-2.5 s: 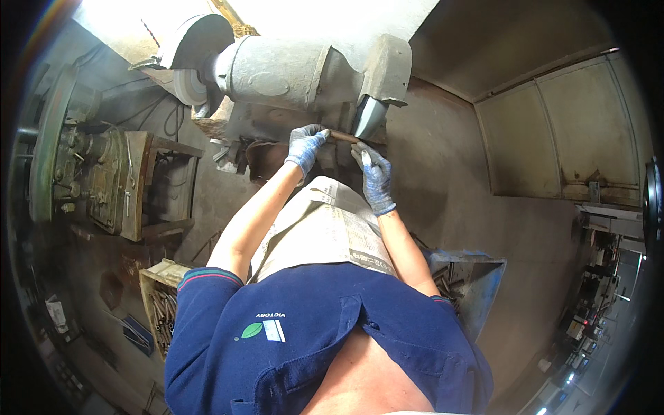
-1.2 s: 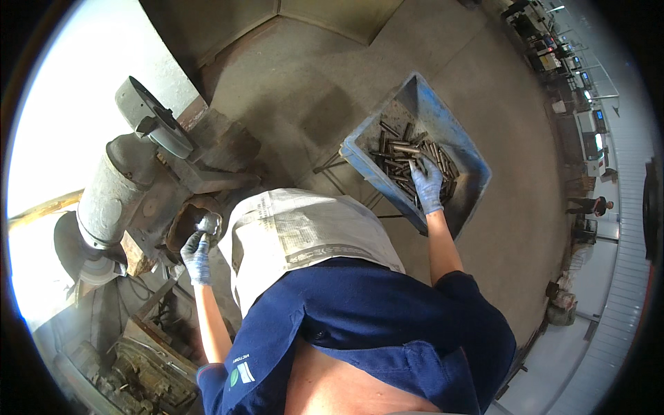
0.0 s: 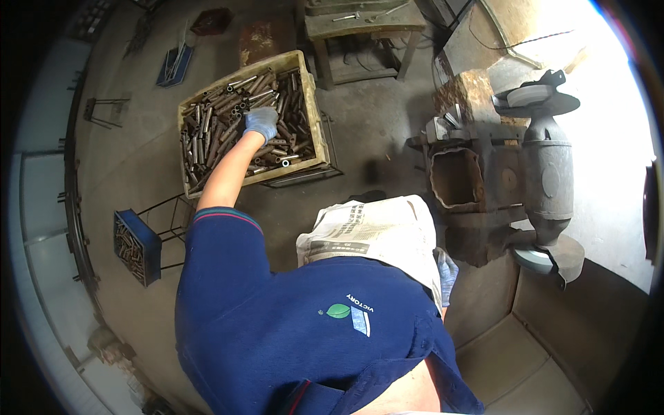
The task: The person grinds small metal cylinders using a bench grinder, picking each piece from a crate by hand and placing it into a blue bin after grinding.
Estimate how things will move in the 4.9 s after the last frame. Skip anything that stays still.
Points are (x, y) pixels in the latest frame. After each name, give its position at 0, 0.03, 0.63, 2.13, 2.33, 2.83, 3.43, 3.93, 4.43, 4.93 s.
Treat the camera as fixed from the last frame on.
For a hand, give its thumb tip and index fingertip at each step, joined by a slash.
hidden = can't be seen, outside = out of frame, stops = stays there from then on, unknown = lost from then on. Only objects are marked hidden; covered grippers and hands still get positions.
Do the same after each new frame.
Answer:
small metal cylinder: hidden hidden hidden (504, 274) (505, 265) (504, 259) (504, 260) (505, 238) (502, 249) (507, 237)
left hand: (271, 123)/(269, 117) (271, 123)/(270, 118) (282, 108)/(276, 102) (505, 246)/(507, 243) (499, 249)/(501, 246) (502, 243)/(502, 243) (504, 246)/(504, 247) (505, 226)/(505, 227) (505, 234)/(505, 235) (505, 221)/(505, 223)
right hand: (441, 253)/(436, 250) (440, 254)/(436, 251) (447, 275)/(444, 270) (494, 294)/(498, 285) (496, 285)/(501, 279) (489, 277)/(498, 273) (497, 277)/(500, 273) (498, 257)/(500, 255) (498, 267)/(498, 260) (499, 260)/(501, 252)

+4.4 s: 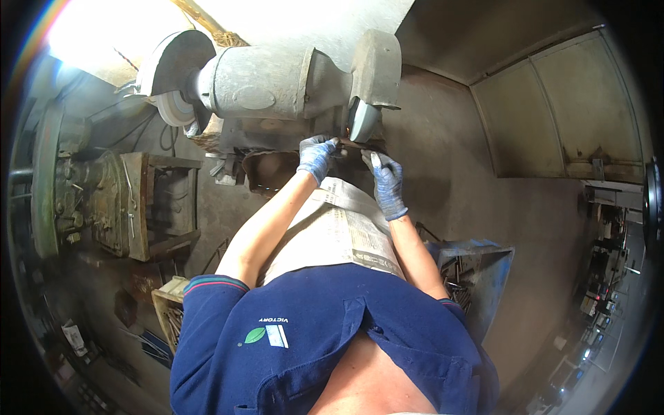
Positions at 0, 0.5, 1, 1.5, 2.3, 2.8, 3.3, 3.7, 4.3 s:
small metal cylinder: (355, 145) (337, 143) (344, 172) (353, 168) (350, 145) (361, 146) (341, 144) (371, 181) hidden
left hand: (338, 138)/(340, 138) (318, 142)/(321, 142) (317, 171)/(321, 166) (331, 164)/(334, 160) (337, 141)/(339, 142) (343, 140)/(346, 141) (324, 143)/(326, 142) (347, 177)/(352, 169) (345, 210)/(347, 209)
right hand: (374, 157)/(367, 153) (360, 163)/(353, 154) (359, 214)/(364, 184) (364, 205)/(368, 182) (367, 162)/(366, 154) (376, 159)/(372, 154) (361, 166)/(358, 154) (366, 227)/(386, 200) (426, 288)/(442, 281)

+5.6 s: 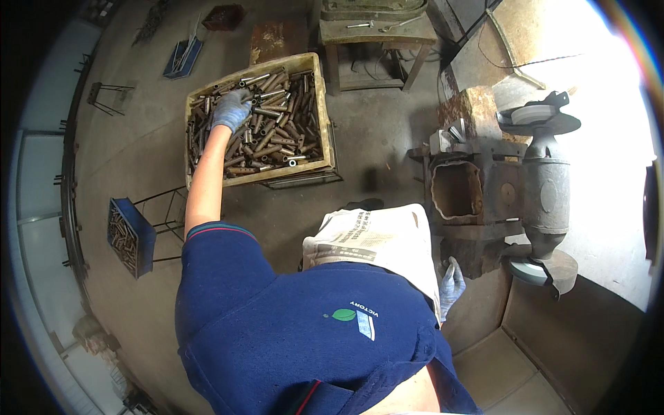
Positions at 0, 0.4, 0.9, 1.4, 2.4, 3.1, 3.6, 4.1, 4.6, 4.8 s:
small metal cylinder: hidden hidden (402, 164) (466, 242) (495, 268) (499, 269) (500, 255) (499, 254) (501, 254) (505, 265)
left hand: (250, 101)/(247, 92) (251, 119)/(246, 114) (418, 145)/(402, 150) (489, 246)/(475, 253) (496, 252)/(494, 253) (500, 258)/(500, 259) (500, 244)/(500, 247) (499, 242)/(499, 244) (499, 239)/(499, 239) (506, 247)/(503, 247)
right hand: (451, 264)/(450, 258) (450, 260)/(449, 253) (449, 245)/(456, 227) (467, 262)/(476, 253) (484, 284)/(490, 280) (491, 288)/(494, 282) (493, 276)/(494, 270) (494, 275)/(493, 268) (490, 273)/(496, 269) (490, 285)/(500, 280)

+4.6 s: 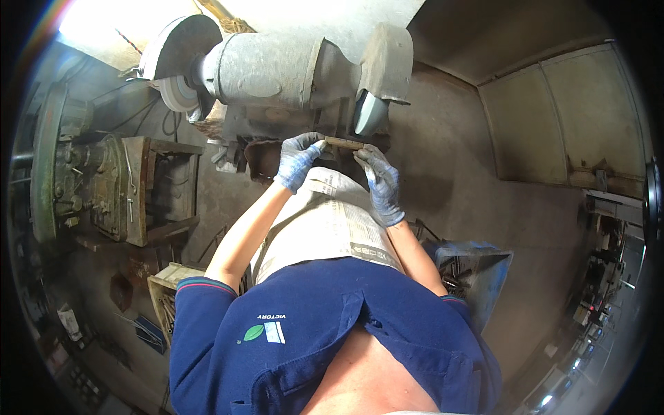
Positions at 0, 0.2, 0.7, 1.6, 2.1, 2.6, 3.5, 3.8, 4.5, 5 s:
small metal cylinder: (344, 143) (348, 157) (358, 155) (351, 135) (365, 141) (342, 133) (382, 207) (455, 275) hidden hidden
left hand: (324, 143)/(326, 141) (322, 155)/(326, 153) (334, 152)/(336, 147) (336, 133)/(338, 133) (349, 134)/(352, 136) (327, 129)/(329, 131) (338, 196)/(343, 186) (278, 185)/(279, 180) (185, 317)/(180, 310) (212, 305)/(207, 305)
right hand: (362, 165)/(361, 153) (364, 189)/(366, 168) (370, 188)/(371, 168) (370, 154)/(368, 146) (384, 155)/(378, 150) (365, 150)/(359, 142) (377, 249)/(400, 225) (446, 290)/(454, 283) (357, 218)/(352, 210) (351, 214)/(346, 207)

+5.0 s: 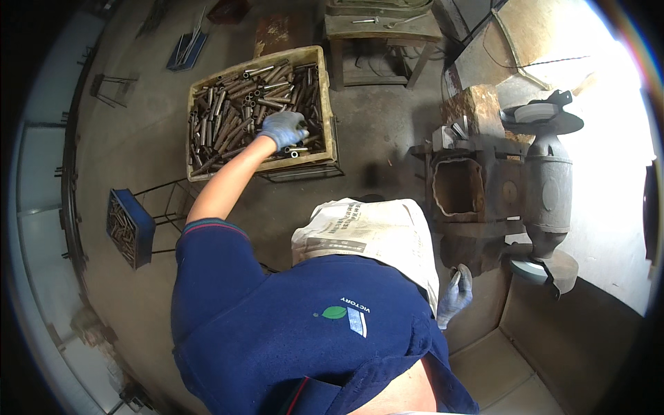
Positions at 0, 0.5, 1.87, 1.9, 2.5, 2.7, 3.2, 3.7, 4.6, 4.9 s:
small metal cylinder: hidden (323, 99) (505, 261) (504, 263) (486, 277) (495, 278) (500, 271) (502, 269) (500, 254) (498, 260)
left hand: (302, 131)/(296, 123) (315, 97)/(319, 95) (504, 261)/(497, 272) (503, 262)/(495, 274) (493, 262)/(475, 272) (493, 256)/(489, 257) (499, 254)/(501, 253) (503, 255)/(504, 256) (501, 243)/(502, 244) (500, 249)/(500, 250)
right hand: (457, 273)/(460, 266) (450, 283)/(454, 277) (465, 285)/(480, 285) (471, 291)/(483, 289) (487, 303)/(483, 291) (487, 298)/(489, 293) (491, 291)/(495, 284) (490, 285)/(495, 280) (494, 275)/(495, 268) (493, 280)/(493, 273)

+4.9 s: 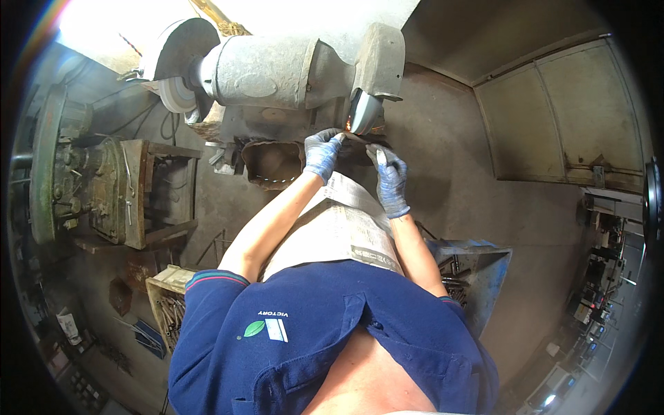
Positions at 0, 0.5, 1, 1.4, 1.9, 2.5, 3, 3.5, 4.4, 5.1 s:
small metal cylinder: (357, 139) (338, 133) (343, 165) (346, 162) (356, 154) (359, 139) (338, 137) (350, 157) (365, 141) (361, 141)
left hand: (343, 134)/(346, 134) (320, 132)/(322, 129) (317, 167)/(322, 157) (319, 164)/(324, 154) (334, 155)/(336, 150) (345, 135)/(347, 135) (319, 138)/(322, 135) (327, 148)/(327, 151) (349, 139)/(351, 137) (345, 134)/(346, 135)
right hand: (378, 153)/(372, 147) (357, 150)/(354, 143) (352, 213)/(362, 178) (355, 213)/(365, 179) (379, 174)/(374, 164) (385, 153)/(376, 146) (358, 162)/(355, 149) (359, 196)/(365, 171) (382, 160)/(380, 152) (380, 153)/(374, 149)

